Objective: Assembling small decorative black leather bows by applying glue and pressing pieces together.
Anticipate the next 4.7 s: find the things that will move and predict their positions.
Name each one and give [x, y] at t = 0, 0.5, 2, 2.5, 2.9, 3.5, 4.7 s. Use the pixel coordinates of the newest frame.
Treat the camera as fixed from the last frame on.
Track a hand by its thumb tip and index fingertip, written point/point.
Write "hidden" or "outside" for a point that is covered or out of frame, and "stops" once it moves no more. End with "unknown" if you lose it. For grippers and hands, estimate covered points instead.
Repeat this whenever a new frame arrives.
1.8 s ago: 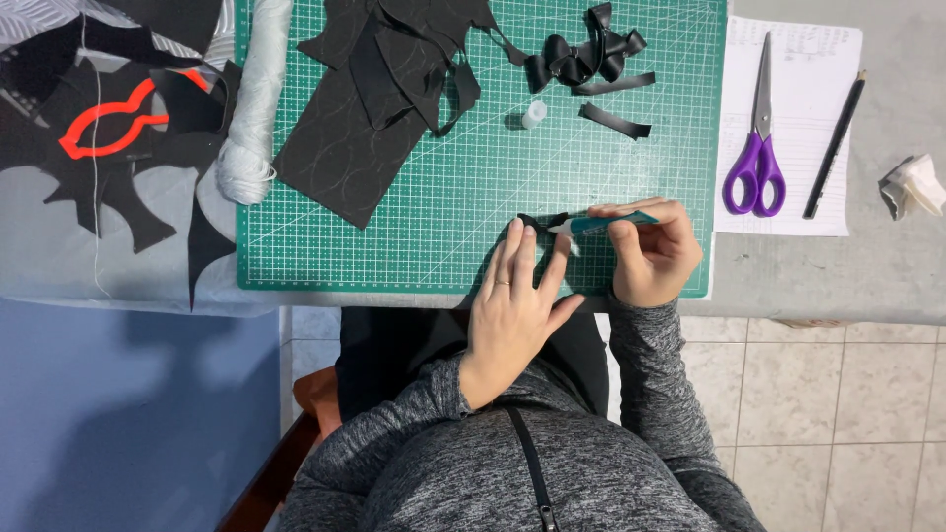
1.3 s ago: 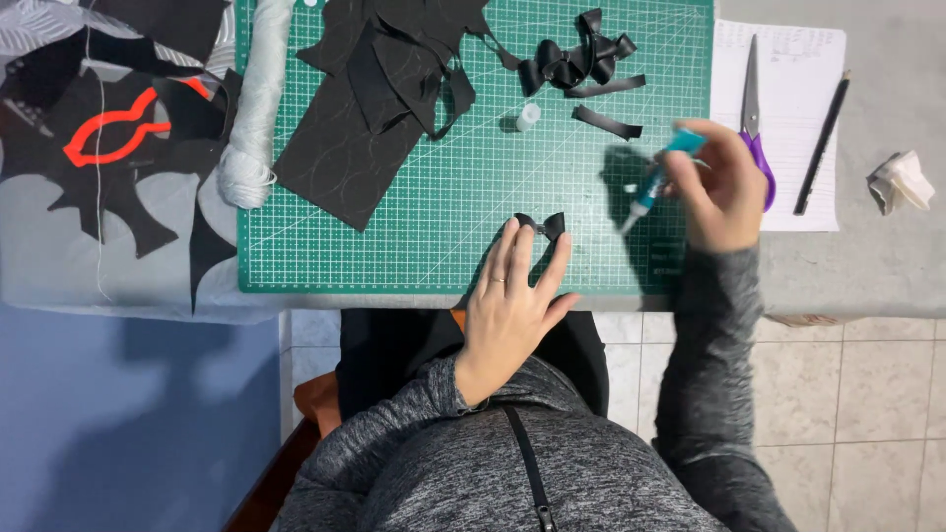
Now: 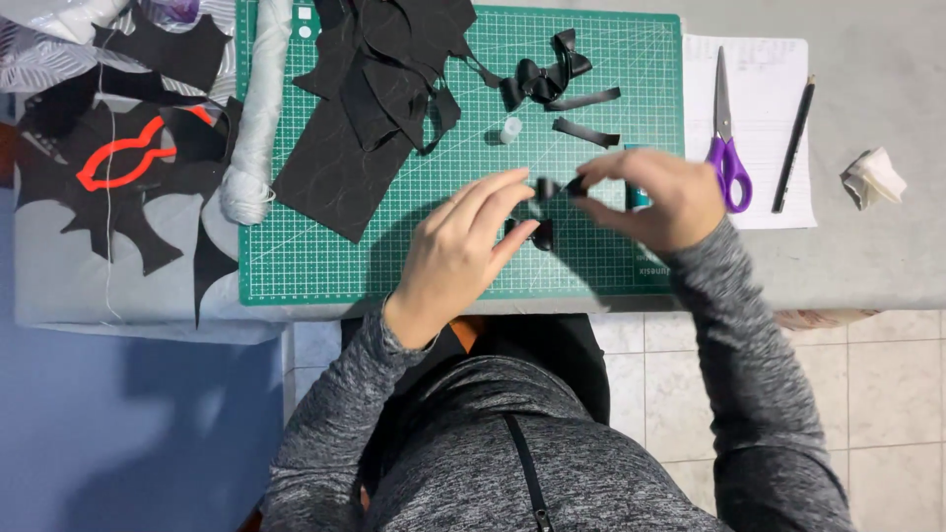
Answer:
small black bow: [560, 188] [540, 227] [535, 231] [535, 229] [533, 229] [534, 233] [531, 241]
left hand: [535, 221]/[531, 188] [522, 237]/[527, 220] [512, 236]/[522, 233] [512, 233]/[522, 230] [509, 230]/[522, 227] [513, 251]/[526, 228] [508, 273]/[522, 237]
right hand: [587, 194]/[589, 178] [557, 231]/[561, 225] [553, 234]/[552, 234] [553, 233]/[552, 233] [554, 228]/[551, 229] [556, 244]/[546, 229] [566, 251]/[539, 240]

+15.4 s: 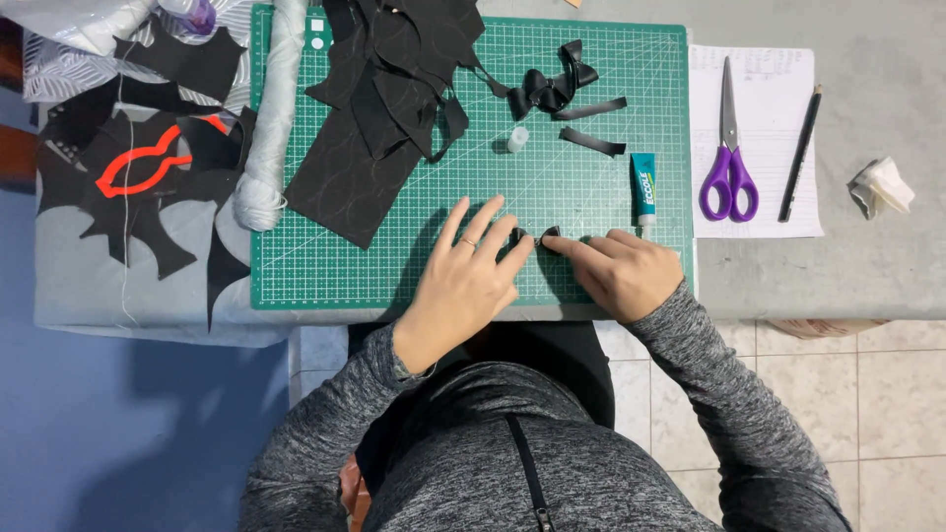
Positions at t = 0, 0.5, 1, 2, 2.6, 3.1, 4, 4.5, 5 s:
teal glue tube: [645, 191] [645, 191] [645, 191] [645, 191] [645, 191] [645, 191] [599, 237] [567, 235] [549, 231]
small black bow: [537, 242] [539, 240] [653, 5] outside hidden hidden hidden hidden hidden
small black bow: [537, 241] [539, 237] [653, 4] outside hidden hidden hidden hidden hidden
small black bow: [557, 93] [557, 93] [557, 93] [557, 93] [569, 138] [526, 288] [517, 262] stops
left hand: [505, 264]/[528, 236] [498, 266]/[503, 224] [487, 268]/[496, 244] [489, 268]/[496, 245] [502, 270]/[497, 231] [515, 269]/[500, 255] [536, 308]/[536, 266] [556, 316]/[534, 266] [556, 314]/[538, 265]
right hand: [578, 254]/[554, 240] [559, 252]/[561, 204] [664, 27]/outside [576, 93]/[572, 65] [572, 151]/[566, 138] [589, 230]/[611, 198] [649, 239]/[635, 235] [607, 241]/[607, 240] [583, 248]/[591, 246]

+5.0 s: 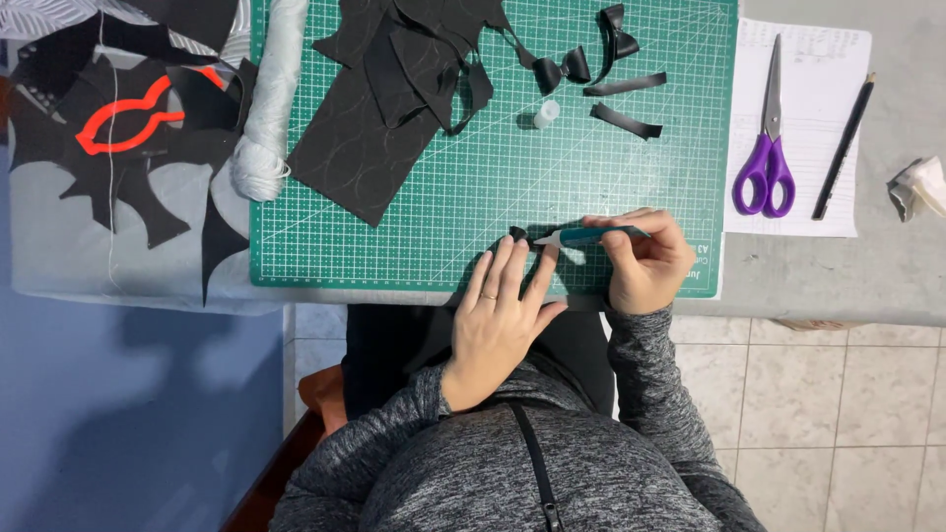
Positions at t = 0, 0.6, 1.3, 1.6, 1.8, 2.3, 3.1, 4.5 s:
teal glue tube: [591, 235] [587, 238] [583, 243] [581, 243] [581, 243] [582, 242] [584, 242] [706, 186]
left hand: [571, 300]/[556, 246] [571, 298]/[554, 248] [568, 298]/[552, 250] [567, 299]/[553, 252] [568, 299]/[551, 251] [568, 297]/[547, 257] [568, 297]/[543, 264] [521, 293]/[509, 255]
right hand: [607, 230]/[614, 226] [602, 238]/[612, 237] [593, 246]/[604, 244] [593, 246]/[603, 244] [594, 247]/[605, 246] [596, 245]/[607, 245] [601, 244]/[612, 246] [624, 43]/[639, 18]

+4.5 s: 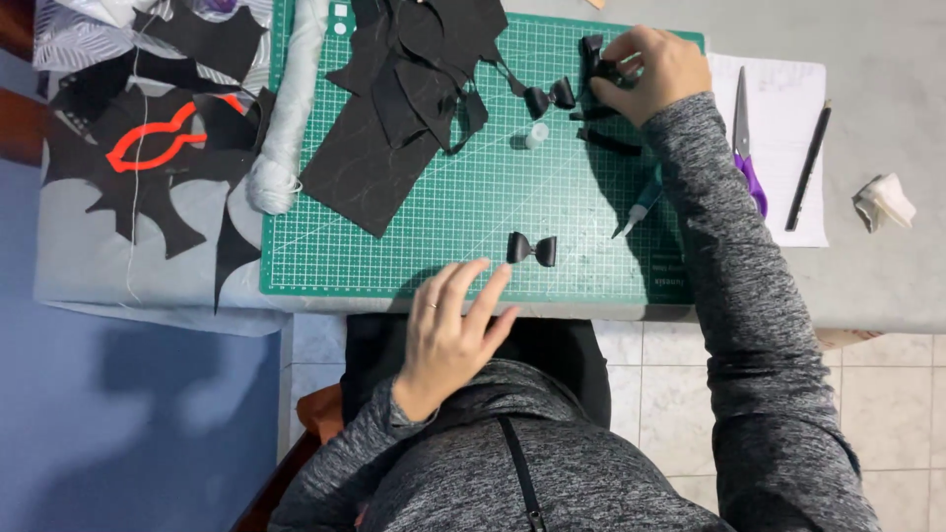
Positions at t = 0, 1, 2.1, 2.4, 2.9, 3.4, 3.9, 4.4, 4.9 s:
small black bow: [600, 59] [581, 216] [544, 248] stops
left hand: [518, 301]/[505, 263] [557, 228]/[574, 201] [524, 252]/[534, 247] [521, 250]/[535, 249] [523, 251]/[532, 248] [525, 250]/[535, 245] [528, 246]/[536, 242] [546, 286]/[539, 242] [546, 283]/[536, 241]
right hand: [605, 79]/[617, 58] [603, 228]/[614, 208] [562, 257]/[556, 252] [562, 255]/[558, 252] [561, 257]/[557, 254] [561, 254]/[555, 247] [563, 253]/[553, 247] [562, 256]/[553, 248] [551, 263]/[548, 245]

